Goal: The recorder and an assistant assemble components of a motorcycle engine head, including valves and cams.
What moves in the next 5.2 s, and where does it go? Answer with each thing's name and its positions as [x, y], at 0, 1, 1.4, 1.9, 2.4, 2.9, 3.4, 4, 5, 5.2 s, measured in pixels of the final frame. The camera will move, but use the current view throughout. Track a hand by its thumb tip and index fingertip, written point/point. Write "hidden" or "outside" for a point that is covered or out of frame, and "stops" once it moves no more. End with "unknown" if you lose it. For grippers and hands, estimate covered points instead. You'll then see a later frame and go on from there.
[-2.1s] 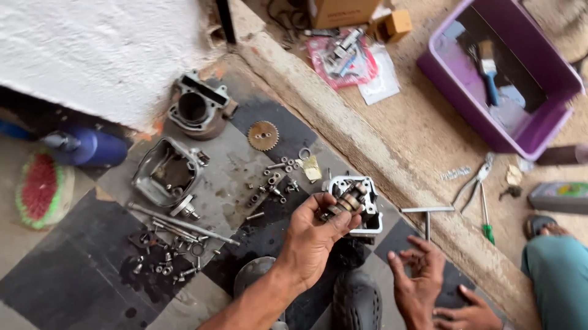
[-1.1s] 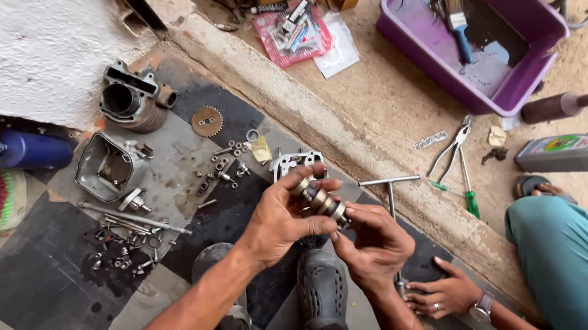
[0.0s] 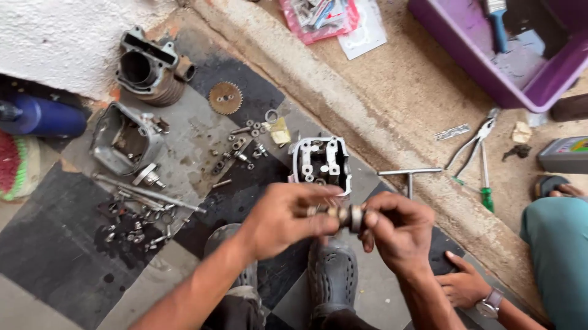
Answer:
steel camshaft: [337, 216] [366, 161] [358, 170] [345, 166] [342, 170] [345, 168] hidden hidden [326, 173] [324, 169]
aluminium cylinder head: [320, 167] [320, 167] [332, 170] [340, 169] [338, 171] [339, 170] [335, 172] [328, 172] [326, 174] [328, 170]
left hand: [334, 231]/[343, 212] [337, 202]/[320, 121] [335, 201]/[335, 145] [341, 199]/[328, 132] [341, 199]/[323, 133] [340, 196]/[318, 136] [339, 199]/[320, 132] [340, 198]/[308, 128] [337, 196]/[313, 127] [337, 196]/[314, 126]
right hand: [369, 215]/[366, 212] [380, 164]/[373, 159] [366, 173]/[361, 172] [354, 179]/[356, 173] [352, 171]/[354, 171] [345, 179]/[351, 171] [348, 177]/[352, 172] [352, 197]/[353, 190] [341, 183]/[345, 181] [348, 189]/[351, 179]

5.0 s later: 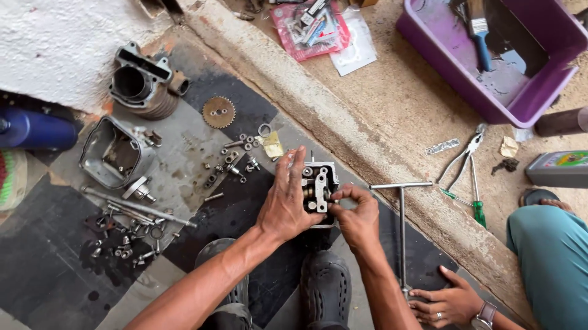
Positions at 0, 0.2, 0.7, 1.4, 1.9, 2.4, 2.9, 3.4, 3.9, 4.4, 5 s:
aluminium cylinder head: [313, 193] [316, 189] [320, 186] [322, 185] [322, 185] [322, 185] [320, 189] [347, 181] [321, 203] [319, 203] [319, 199]
dark blue rag: [318, 232] [318, 232] [318, 232] [315, 231] [312, 237] [312, 239] [314, 240] [310, 211] [312, 305] [312, 298] [302, 252]
left hand: [324, 216]/[301, 147] [324, 215]/[301, 146] [328, 225]/[283, 138] [310, 234]/[314, 237] [309, 245]/[309, 237] [301, 257]/[294, 251] [320, 263]/[290, 213] [302, 229]/[299, 213] [296, 320]/[296, 299] [297, 317]/[296, 298] [294, 267]/[293, 271]
right hand: [329, 203]/[333, 200] [335, 209]/[339, 199] [319, 241]/[322, 228] [307, 260]/[303, 230] [324, 256]/[306, 224] [344, 224]/[358, 207] [301, 194]/[312, 155] [341, 178]/[340, 147] [310, 217]/[328, 188] [301, 221]/[321, 186] [311, 278]/[297, 252]

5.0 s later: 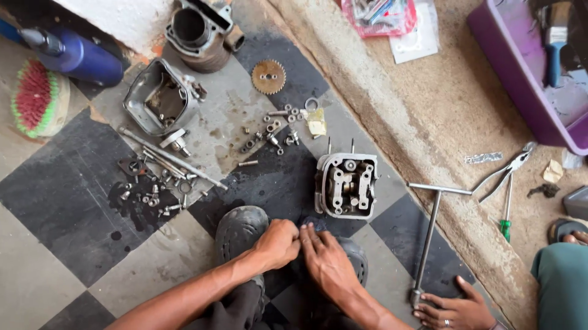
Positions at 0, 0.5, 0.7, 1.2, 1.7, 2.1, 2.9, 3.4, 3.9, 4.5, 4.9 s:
dark blue rag: [311, 231] [309, 246] [317, 242] [294, 256] [291, 247] stops
steel rocker arm: [249, 145] [249, 145] [249, 145] [265, 157] [285, 173] [288, 173] [302, 211] [357, 175] [349, 166] [344, 167] [349, 170]
left hand: [298, 242]/[295, 246] [296, 267]/[299, 240] [290, 238]/[288, 216] [260, 155]/[248, 145] [286, 174]/[278, 160] [294, 175]/[284, 164] [294, 199]/[300, 204] [342, 159]/[339, 166] [290, 151]/[289, 142] [301, 125]/[298, 111] [242, 144]/[240, 132]
right hand: [313, 258]/[308, 228] [311, 273]/[302, 258] [319, 279]/[301, 260] [300, 258]/[294, 241] [297, 184]/[306, 171] [300, 171]/[304, 164] [304, 220]/[310, 207] [353, 190]/[363, 183] [351, 177]/[360, 173] [341, 181]/[353, 167] [344, 184]/[353, 165]

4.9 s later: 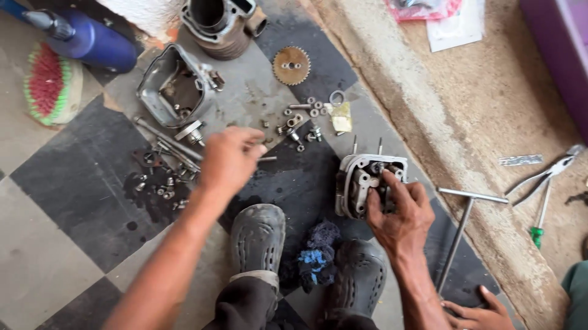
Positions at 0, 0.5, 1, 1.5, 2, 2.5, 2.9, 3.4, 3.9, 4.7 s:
steel rocker arm: [381, 179] [385, 180] [386, 176] [386, 176] [381, 174] [385, 168] stops
short steel rocker shaft: [267, 159] [313, 173] [385, 195] [384, 245] [395, 180] [392, 175] [390, 173] [392, 172] hidden hidden
left hand: [264, 145]/[262, 132] [271, 157]/[268, 150] [372, 186]/[381, 186] [386, 246]/[382, 211] [384, 158]/[382, 147] [384, 161]/[384, 151] [383, 155]/[383, 146] [384, 156]/[384, 147] [383, 155]/[383, 145] [382, 152]/[380, 146]
right hand: [374, 192]/[386, 173] [374, 193]/[388, 171] [391, 239]/[412, 213] [382, 244]/[381, 235] [405, 182]/[404, 178] [396, 177]/[398, 175] [396, 174]/[396, 173] [394, 173]/[396, 171] [369, 185]/[396, 169] [376, 181]/[395, 173]

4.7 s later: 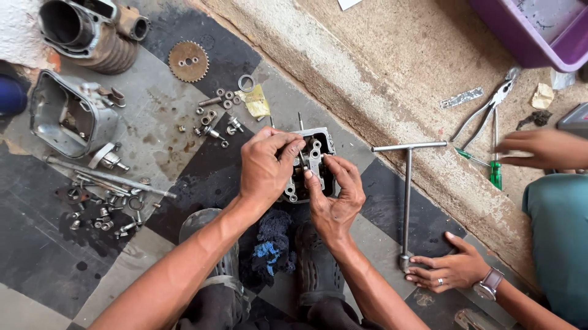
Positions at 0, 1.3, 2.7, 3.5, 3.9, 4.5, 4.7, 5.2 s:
aluminium cylinder head: [305, 166] [307, 162] [311, 169] [313, 167] [315, 168] [317, 168] [307, 169] [293, 170]
steel rocker arm: [208, 118] [208, 118] [208, 118] [208, 118] [208, 118] [208, 118] [208, 118] [210, 136]
small green tester screwdriver: [469, 157] hidden hidden [341, 194] [339, 194] [338, 193] [360, 207] [353, 236]
left hand: [301, 142]/[299, 136] [298, 136]/[289, 105] [338, 192]/[272, 139] [331, 189]/[299, 126] [329, 190]/[305, 129] [328, 193]/[309, 133] [327, 197]/[298, 125] [220, 112]/[213, 109]

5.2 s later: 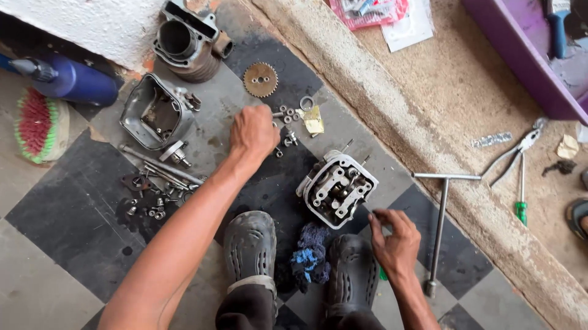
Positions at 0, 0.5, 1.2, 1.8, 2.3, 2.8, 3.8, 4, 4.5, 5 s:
aluminium cylinder head: [338, 190] [338, 190] [338, 190] [336, 187] [337, 187] [345, 194] [339, 186] [342, 186] [346, 184] [355, 188]
steel rocker arm: [280, 145] [281, 163] [311, 213] [309, 210] [307, 216] [308, 221] [298, 187] [299, 190] [302, 179] [344, 155]
left hand: [272, 125]/[266, 122] [286, 160]/[286, 156] [304, 204]/[318, 204] [291, 201]/[313, 205] [290, 212]/[306, 210] [291, 216]/[306, 214] [309, 186]/[311, 192] [315, 188]/[315, 193] [320, 176]/[318, 179] [365, 156]/[355, 155]
right hand: [372, 215]/[377, 212] [377, 211]/[380, 206] [382, 207]/[384, 202] [366, 169]/[363, 164] [374, 173]/[370, 167] [384, 182]/[381, 177] [363, 199]/[371, 194] [363, 196]/[371, 194] [366, 195]/[376, 198] [369, 196]/[375, 191]

